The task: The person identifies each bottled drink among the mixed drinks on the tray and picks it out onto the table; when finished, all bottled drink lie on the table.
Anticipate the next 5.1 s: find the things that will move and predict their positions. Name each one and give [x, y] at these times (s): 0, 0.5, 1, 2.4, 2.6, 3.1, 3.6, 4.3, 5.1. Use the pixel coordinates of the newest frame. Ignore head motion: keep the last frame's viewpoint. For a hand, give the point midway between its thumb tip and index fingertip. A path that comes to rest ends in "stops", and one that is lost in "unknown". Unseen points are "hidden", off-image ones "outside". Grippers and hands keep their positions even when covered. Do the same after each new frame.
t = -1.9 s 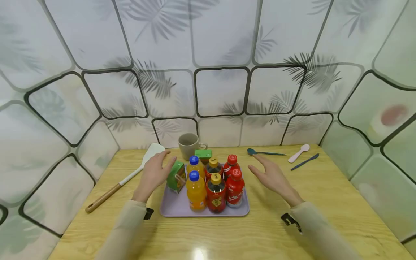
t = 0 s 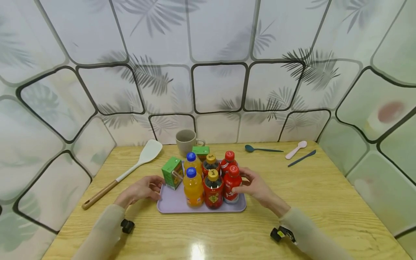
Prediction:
red and white bottle with red cap: [232, 184] [234, 185] [245, 179] [282, 168] [287, 168] [296, 166] [303, 164] [307, 162] [308, 162]
right hand: [232, 178] [233, 180] [245, 173] [284, 162] [289, 162] [299, 159] [305, 157] [308, 155] [310, 155]

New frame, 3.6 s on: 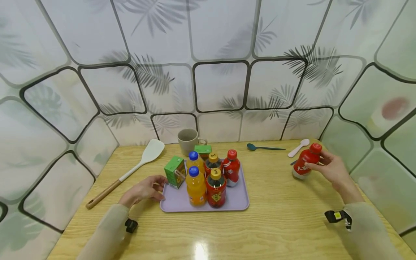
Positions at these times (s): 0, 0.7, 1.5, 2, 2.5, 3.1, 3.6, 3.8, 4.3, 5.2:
right hand: [308, 155] [311, 153] [313, 153] [314, 149] [322, 149] [286, 157] [257, 164] [248, 165] [235, 163] [231, 163]

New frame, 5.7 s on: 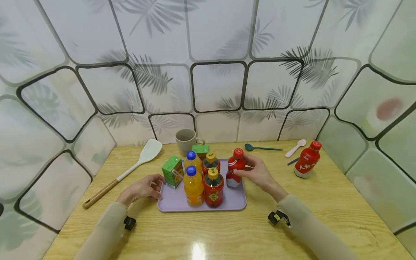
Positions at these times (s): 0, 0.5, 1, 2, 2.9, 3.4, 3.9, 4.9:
red and white bottle with red cap: [236, 168] [247, 166] [263, 167] [289, 169] [311, 170] [317, 171] [319, 173] [321, 173]
right hand: [235, 162] [248, 158] [264, 159] [293, 162] [315, 161] [320, 162] [323, 163] [324, 163]

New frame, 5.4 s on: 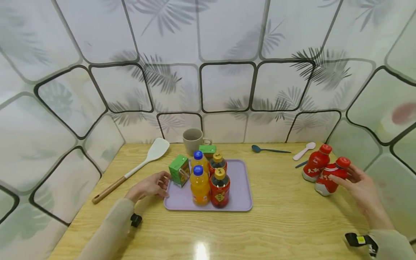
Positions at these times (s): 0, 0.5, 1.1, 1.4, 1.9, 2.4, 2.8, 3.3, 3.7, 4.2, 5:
right hand: [336, 166] [346, 164] [330, 164] [309, 166] [279, 170] [255, 176] [243, 181] [230, 182] [223, 181] [220, 181] [223, 182]

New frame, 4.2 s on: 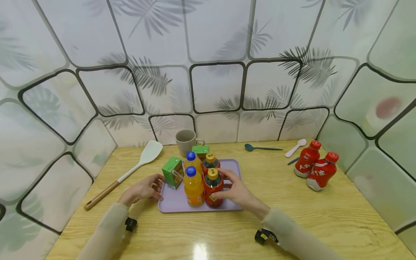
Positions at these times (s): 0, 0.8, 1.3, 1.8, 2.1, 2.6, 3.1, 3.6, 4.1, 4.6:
red-labeled tea bottle with yellow cap: [213, 188] [219, 190] [226, 185] [236, 179] [241, 177] [253, 172] [266, 169] [274, 169] [282, 168] [284, 169]
right hand: [213, 181] [217, 182] [226, 177] [236, 170] [241, 168] [254, 163] [268, 159] [278, 159] [286, 158] [289, 160]

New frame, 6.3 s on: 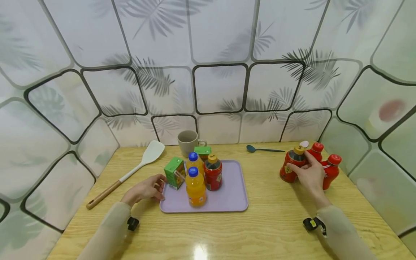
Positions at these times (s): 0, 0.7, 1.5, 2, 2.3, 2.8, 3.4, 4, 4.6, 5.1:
right hand: [296, 155] [296, 154] [291, 157] [271, 161] [258, 164] [241, 169] [224, 170] [214, 164] [213, 164] [221, 165]

